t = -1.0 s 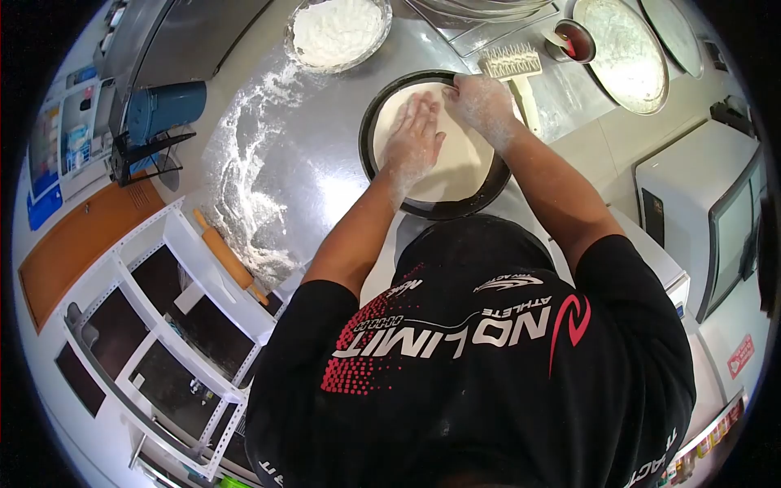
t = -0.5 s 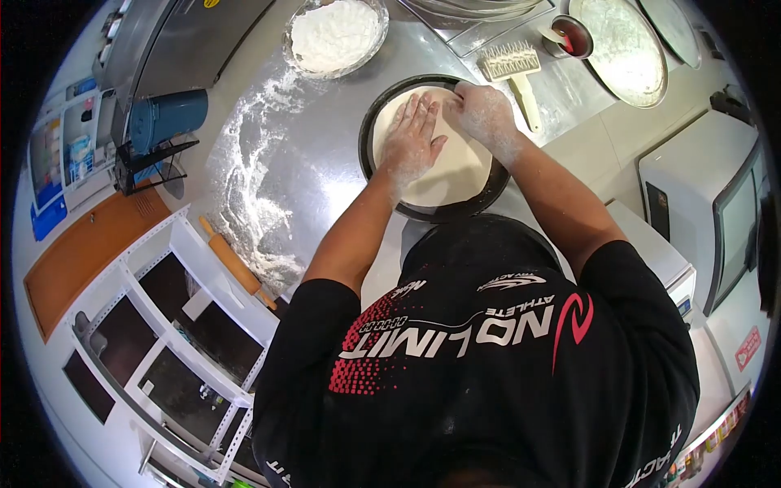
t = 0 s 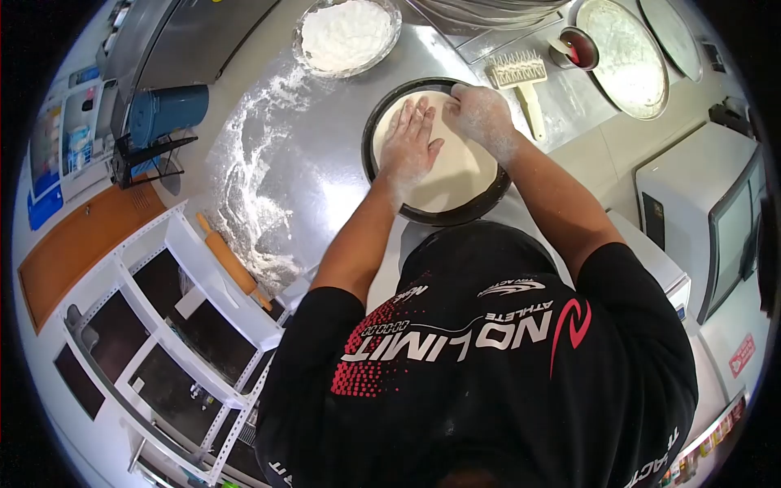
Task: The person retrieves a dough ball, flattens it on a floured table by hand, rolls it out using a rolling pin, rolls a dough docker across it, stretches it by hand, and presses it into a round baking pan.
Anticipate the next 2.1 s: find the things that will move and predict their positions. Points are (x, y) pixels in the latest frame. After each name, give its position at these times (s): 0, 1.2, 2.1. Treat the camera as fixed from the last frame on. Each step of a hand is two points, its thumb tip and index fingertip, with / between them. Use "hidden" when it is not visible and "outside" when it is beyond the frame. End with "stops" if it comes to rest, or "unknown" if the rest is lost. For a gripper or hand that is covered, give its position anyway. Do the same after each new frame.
left hand: (443, 141)/(434, 109) (444, 138)/(439, 103) (457, 146)/(458, 106)
right hand: (452, 106)/(463, 105) (464, 109)/(473, 111) (474, 105)/(485, 108)

